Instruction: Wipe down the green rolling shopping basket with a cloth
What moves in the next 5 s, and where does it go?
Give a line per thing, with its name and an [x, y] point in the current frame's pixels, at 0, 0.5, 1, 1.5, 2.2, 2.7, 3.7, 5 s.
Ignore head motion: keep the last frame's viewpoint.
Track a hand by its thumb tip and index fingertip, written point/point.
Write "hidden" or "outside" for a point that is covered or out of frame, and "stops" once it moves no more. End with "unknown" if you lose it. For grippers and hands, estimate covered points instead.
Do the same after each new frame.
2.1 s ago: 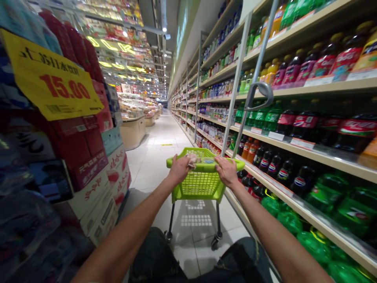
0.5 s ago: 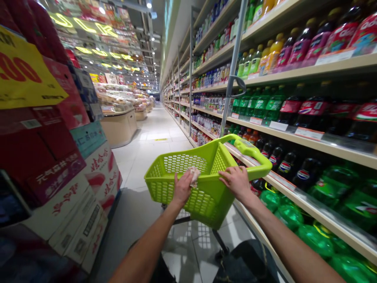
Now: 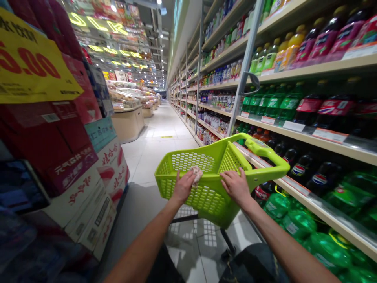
crumpled white cloth: [196, 174] [179, 172] [170, 173] [183, 173] [226, 172] [235, 208] [196, 184] [181, 175]
left hand: [184, 181]/[190, 174] [174, 180]/[180, 172] [173, 178]/[179, 171] [181, 180]/[187, 171] [221, 169]/[225, 164] [195, 185]/[196, 170] [168, 185]/[174, 173] [165, 185]/[173, 173]
right hand: [223, 180]/[220, 175] [223, 181]/[219, 173] [226, 182]/[221, 173] [231, 183]/[224, 173] [226, 176]/[228, 163] [240, 196]/[234, 191] [197, 188]/[192, 184] [182, 179]/[179, 172]

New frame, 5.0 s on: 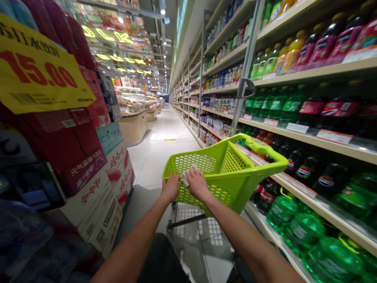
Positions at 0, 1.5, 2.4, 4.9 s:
crumpled white cloth: [187, 177] [240, 163] [244, 176] [194, 173]
left hand: [172, 187]/[180, 175] [187, 187]/[190, 172] [186, 190]/[190, 173] [191, 175]/[195, 173]
right hand: [188, 182]/[185, 175] [248, 169]/[239, 165] [250, 186]/[241, 178] unknown

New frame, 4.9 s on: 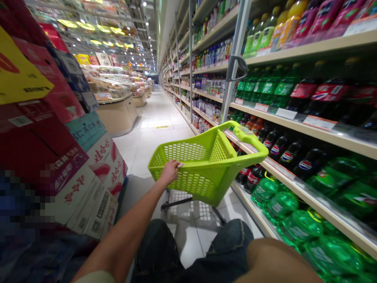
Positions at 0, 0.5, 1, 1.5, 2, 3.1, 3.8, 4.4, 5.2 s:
green rolling shopping basket: [197, 167] [196, 167] [197, 166] [197, 164] [198, 164] [199, 161] [203, 158] [202, 160] [200, 161]
crumpled white cloth: [179, 165] [174, 164] [189, 164] [184, 162] hidden [166, 167] hidden hidden [180, 172]
left hand: [175, 168]/[181, 165] [173, 167]/[179, 165] [184, 169]/[190, 167] [180, 168]/[185, 164] unknown

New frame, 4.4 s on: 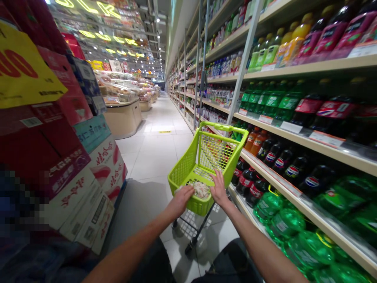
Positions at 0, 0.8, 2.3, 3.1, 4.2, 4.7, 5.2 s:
green rolling shopping basket: [205, 170] [202, 170] [201, 168] [200, 167] [200, 169] [203, 171] [208, 178]
crumpled white cloth: hidden [182, 180] [209, 190] [206, 184] [213, 189] [236, 183] [241, 199]
left hand: [185, 193]/[192, 189] [175, 185]/[180, 178] [180, 191]/[187, 182] [183, 195]/[191, 184] [180, 192]/[188, 184] [203, 208]/[209, 196] [185, 178]/[191, 169]
right hand: [212, 188]/[209, 175] [217, 178]/[217, 175] [212, 192]/[208, 184] [207, 188]/[204, 177] [212, 192]/[205, 187] [238, 188]/[232, 182] [243, 204]/[239, 196]

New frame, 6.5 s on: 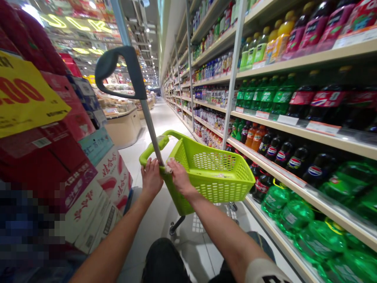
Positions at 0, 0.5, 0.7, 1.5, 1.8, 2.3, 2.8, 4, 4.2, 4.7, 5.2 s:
crumpled white cloth: [169, 167] [181, 172] [218, 179] [227, 176] [220, 178] [216, 176] [195, 167] [175, 189] [180, 180] [208, 191] [228, 190]
left hand: [157, 174]/[159, 160] [158, 176]/[160, 161] [162, 178]/[162, 162] [189, 187]/[195, 172] [191, 188]/[195, 172] [191, 189]/[196, 173] [174, 180]/[178, 165] [148, 180]/[156, 162] [153, 182]/[157, 164] [190, 191]/[197, 177] [206, 195]/[213, 182]
right hand: [175, 170]/[171, 164] [188, 174]/[183, 169] [219, 178]/[213, 173] [234, 183]/[228, 176] [231, 183]/[225, 176] [224, 183]/[218, 176] [196, 169]/[189, 163] [174, 195]/[169, 193] [181, 186]/[176, 183] [209, 191]/[203, 190] [229, 194]/[223, 190]

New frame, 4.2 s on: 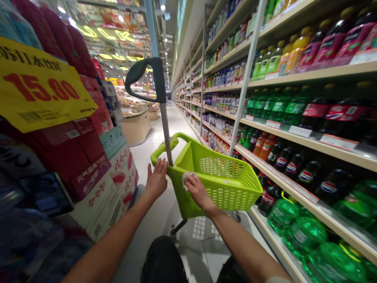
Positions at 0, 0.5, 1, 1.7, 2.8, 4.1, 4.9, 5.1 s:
crumpled white cloth: [187, 180] [214, 194] [233, 195] [250, 207] [216, 197] [173, 169] [235, 184] [212, 177]
left hand: [162, 178]/[167, 162] [196, 191]/[203, 178] [211, 197]/[219, 186] [219, 197]/[228, 186] [191, 191]/[199, 178] [158, 181]/[163, 164] [169, 177]/[172, 161] [173, 176]/[175, 161]
right hand: [187, 185]/[183, 182] [215, 194]/[208, 192] [234, 199]/[228, 195] [252, 205]/[243, 201] [218, 195]/[211, 195] [174, 176]/[169, 174] [233, 187]/[224, 180] [221, 183]/[213, 176]

